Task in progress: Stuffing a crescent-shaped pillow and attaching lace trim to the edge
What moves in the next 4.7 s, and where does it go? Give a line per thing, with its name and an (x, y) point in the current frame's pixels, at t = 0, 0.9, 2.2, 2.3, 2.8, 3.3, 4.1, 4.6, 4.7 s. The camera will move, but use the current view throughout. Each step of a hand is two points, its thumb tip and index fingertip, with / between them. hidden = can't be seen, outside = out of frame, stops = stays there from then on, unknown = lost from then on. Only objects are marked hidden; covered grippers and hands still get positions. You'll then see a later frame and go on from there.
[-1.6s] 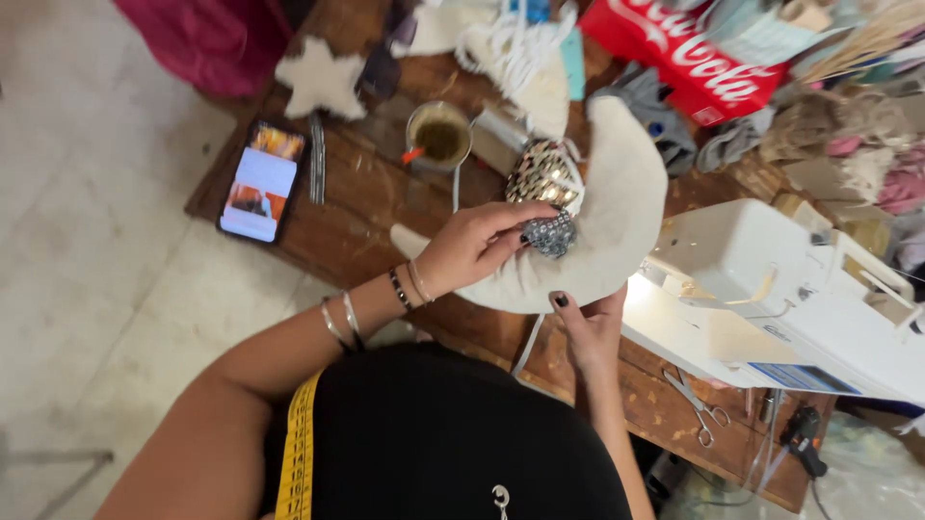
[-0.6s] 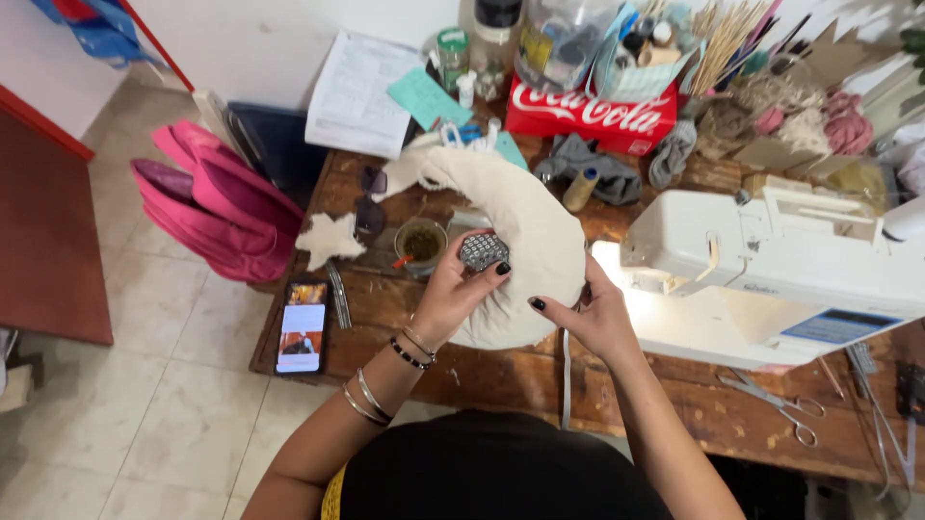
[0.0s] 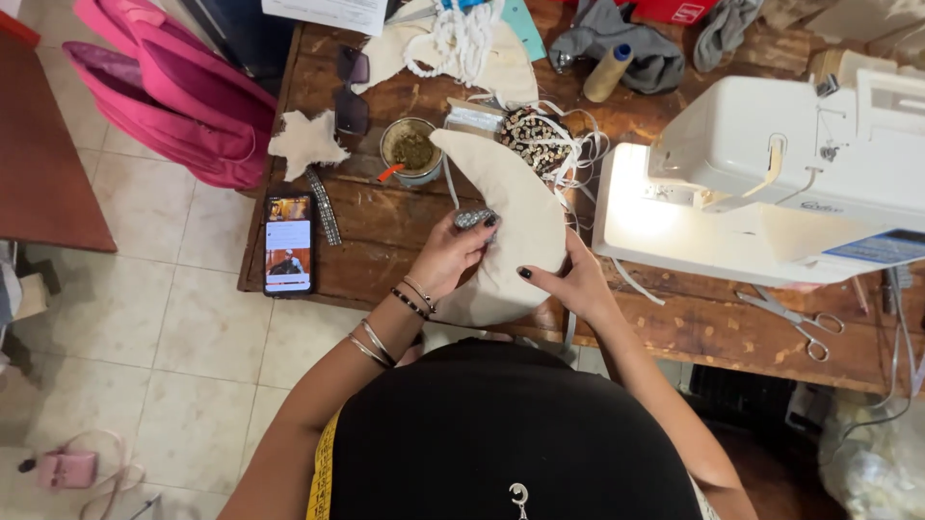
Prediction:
cream crescent pillow: (520, 231) (522, 248) (527, 249) (529, 256) (532, 257) (531, 259) (528, 253) (519, 254) (512, 255)
silver rhinestone trim bundle: (473, 220) (486, 234) (490, 234) (491, 237) (492, 236) (492, 235) (441, 210) (441, 197) (441, 197)
left hand: (503, 223)/(488, 215) (511, 227)/(491, 233) (510, 226)/(495, 234) (512, 227)/(496, 235) (511, 229)/(498, 237) (514, 232)/(498, 236) (461, 219)/(435, 204) (492, 331)/(481, 283) (502, 335)/(482, 270)
right hand: (521, 270)/(543, 227) (514, 269)/(532, 215) (512, 299)/(513, 280) (520, 301)/(521, 290) (536, 302)/(540, 297) (537, 302)/(540, 297) (536, 302)/(540, 297) (525, 288)/(543, 269) (516, 294)/(536, 276)

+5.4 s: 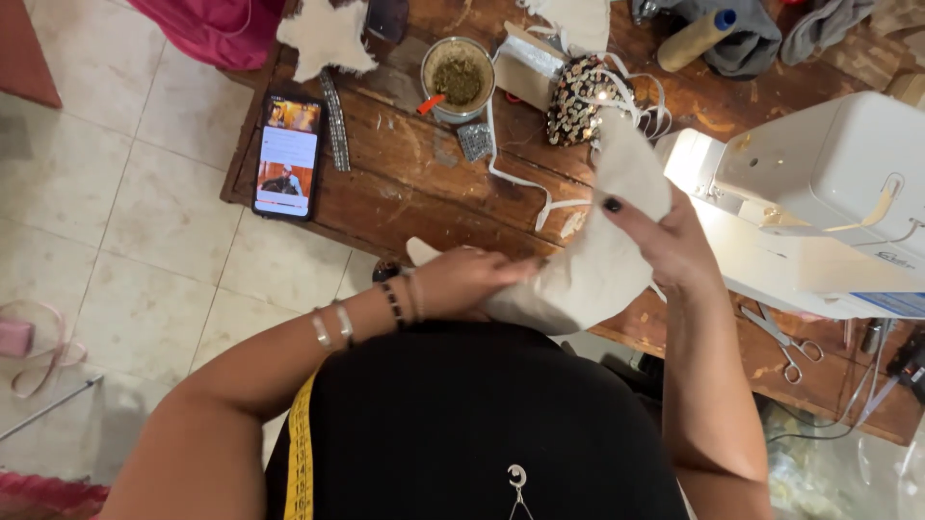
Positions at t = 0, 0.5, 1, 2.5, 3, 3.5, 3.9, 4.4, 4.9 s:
cream crescent pillow: (596, 267) (583, 283) (583, 279) (554, 222) (549, 230) (557, 242) (556, 244) (587, 251) (553, 265)
left hand: (483, 315)/(532, 267) (481, 272)/(489, 244) (474, 246)/(479, 239) (413, 283)/(424, 270) (410, 292)/(419, 285) (495, 279)/(504, 258) (537, 289)/(531, 258) (528, 320)/(549, 254) (530, 307)/(531, 270)
right hand: (611, 203)/(622, 183) (637, 207)/(642, 203) (673, 182)/(657, 186) (499, 268)/(508, 235) (486, 296)/(482, 264) (536, 314)/(537, 314) (499, 304)/(510, 298) (564, 316)/(603, 281) (538, 298)/(554, 284)

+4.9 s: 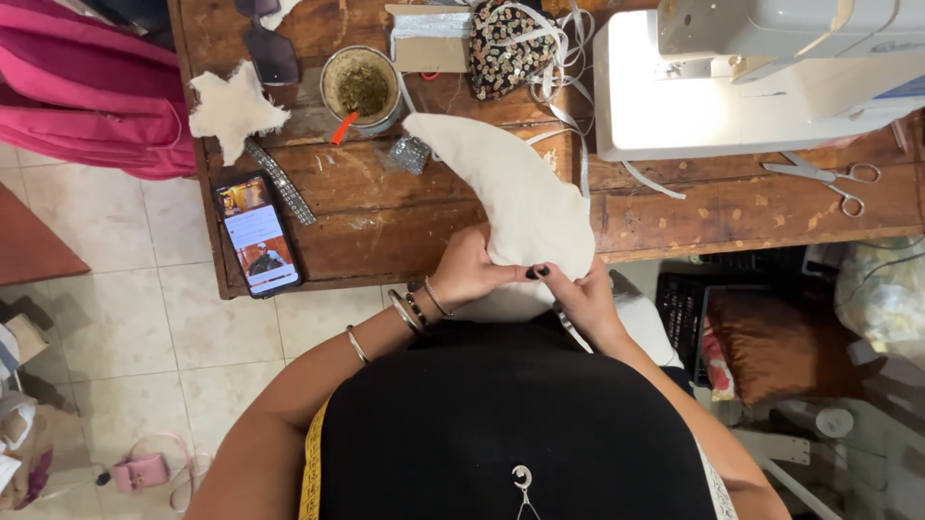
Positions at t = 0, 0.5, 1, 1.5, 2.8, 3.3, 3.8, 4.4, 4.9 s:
cream crescent pillow: (538, 224) (541, 225) (554, 226) (537, 227) (527, 207) (534, 199) (518, 215) (484, 205) (484, 205)
white ribbon trim: (582, 152) (582, 152) (582, 152) (582, 152) hidden hidden hidden (614, 282) (498, 275)
cardboard ribbon card: (431, 39) (431, 39) (431, 39) (431, 39) hidden hidden hidden (583, 7) (583, 7)
gold sequin bundle: (510, 46) (510, 46) (510, 46) (510, 46) hidden hidden (494, 6) stops
left hand: (533, 275)/(521, 237) (545, 284)/(532, 245) (552, 295)/(532, 256) (520, 300)/(506, 245) (513, 255)/(491, 228) (509, 270)/(493, 225) (509, 249)/(509, 191) (397, 322)/(412, 324) (433, 298)/(441, 292)
right hand: (537, 262)/(547, 241) (528, 256)/(554, 217) (546, 228)/(563, 195) (532, 118)/(521, 118) unknown

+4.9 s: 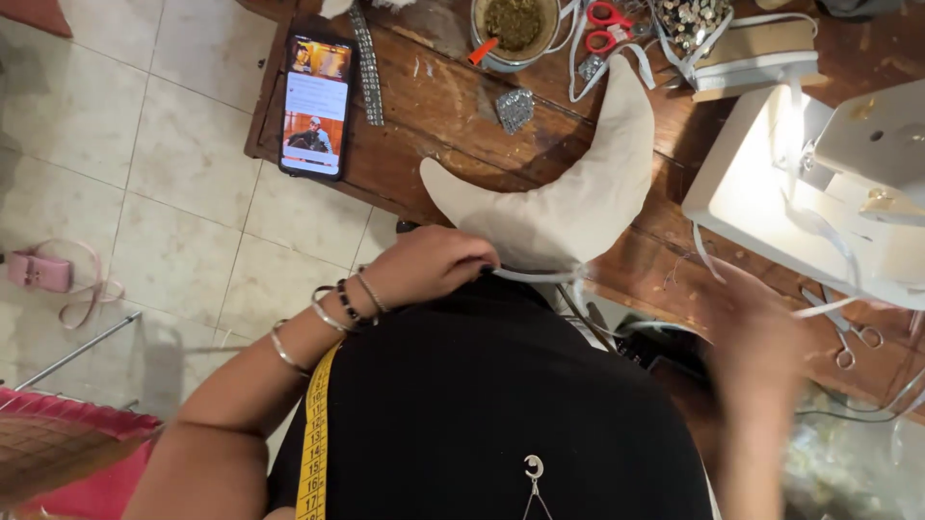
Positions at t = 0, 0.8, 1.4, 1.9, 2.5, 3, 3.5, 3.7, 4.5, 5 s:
white ribbon trim: (556, 276) (444, 199) (432, 193) (436, 203) (447, 226) (442, 223) (452, 222) (460, 230) (480, 246) (500, 249)
left hand: (484, 266)/(492, 264) (434, 177)/(433, 178) (436, 171)/(427, 162) (437, 188)/(436, 181) (448, 199)/(437, 170) (447, 202)/(427, 167) (459, 204)/(428, 163) (461, 206)/(430, 165) (473, 219)/(425, 167) (481, 224)/(426, 167)
right hand: (701, 303)/(704, 265) (461, 221)/(464, 207) (455, 215)/(463, 212) (455, 228)/(463, 221) (484, 260)/(486, 253) (488, 254)/(495, 251) (494, 253)/(501, 247) (506, 265)/(510, 250) (547, 269)/(547, 260) (574, 260)/(575, 252)

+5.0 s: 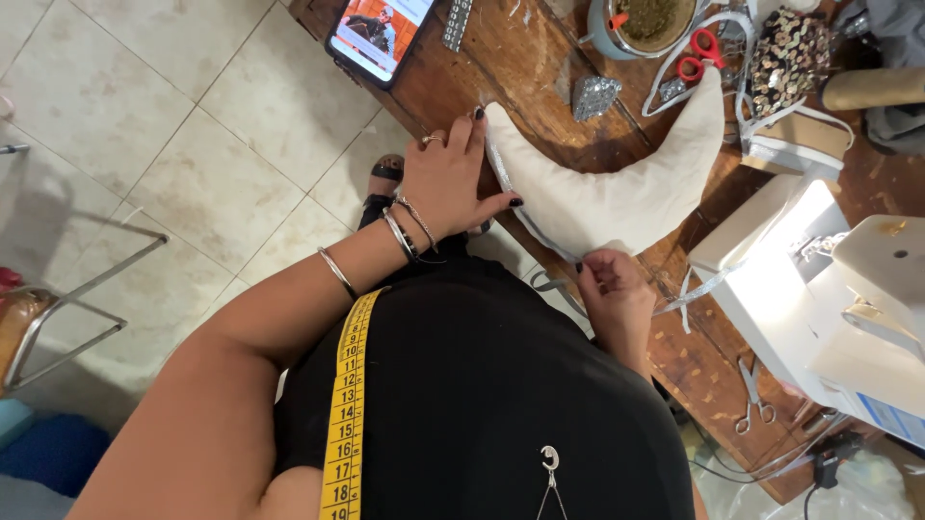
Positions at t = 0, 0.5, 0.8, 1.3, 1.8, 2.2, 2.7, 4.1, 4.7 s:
cream crescent pillow: (614, 209) (614, 209) (616, 211) (624, 204) (626, 203) (625, 202) (630, 196) (614, 233) (602, 241)
white ribbon trim: (535, 231) (549, 243) (573, 259) (592, 248) (603, 253) (602, 251) (603, 247) (784, 159) (694, 153)
left hand: (511, 200)/(478, 119) (531, 207)/(531, 170) (570, 240)/(563, 236) (565, 231)/(563, 228) (557, 235)/(587, 196) (553, 237)/(592, 188) (551, 229)/(570, 191) (526, 278)/(576, 226) (657, 161)/(672, 151)
right hand: (583, 267)/(588, 260) (587, 270)/(592, 262) (590, 267)/(593, 257) (615, 263)/(619, 253) (636, 255)/(656, 237) (634, 252)/(647, 235) (656, 270)/(667, 251) (783, 146)/(797, 153) (723, 133)/(722, 119)

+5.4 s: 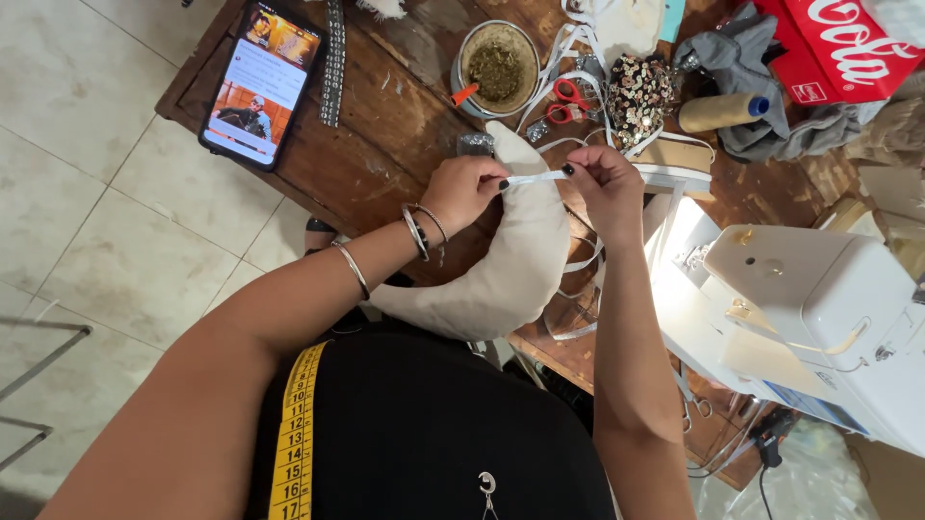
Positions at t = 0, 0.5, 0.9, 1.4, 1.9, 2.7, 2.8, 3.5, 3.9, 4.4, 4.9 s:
white ribbon trim: (536, 178) (539, 184) (530, 177) (528, 182) (533, 187) (528, 177) (533, 183) (537, 221) (538, 242) (517, 295) (486, 312)
left hand: (505, 180)/(510, 173) (523, 193)/(524, 183) (509, 190)/(506, 186) (510, 188)/(502, 189) (506, 186)/(499, 186) (503, 189)/(497, 188) (507, 195)/(501, 195) (509, 219)/(503, 219) (510, 236)/(501, 233) (493, 275)/(484, 268) (470, 287)/(456, 279)
right hand: (567, 166)/(571, 158) (557, 185)/(566, 178) (552, 172)/(556, 164) (554, 187)/(555, 178) (571, 182)/(571, 172) (560, 164)/(558, 149) (564, 168)/(563, 153) (570, 210)/(572, 197) (571, 244)/(576, 233) (543, 317)/(549, 308) (506, 340)/(509, 332)

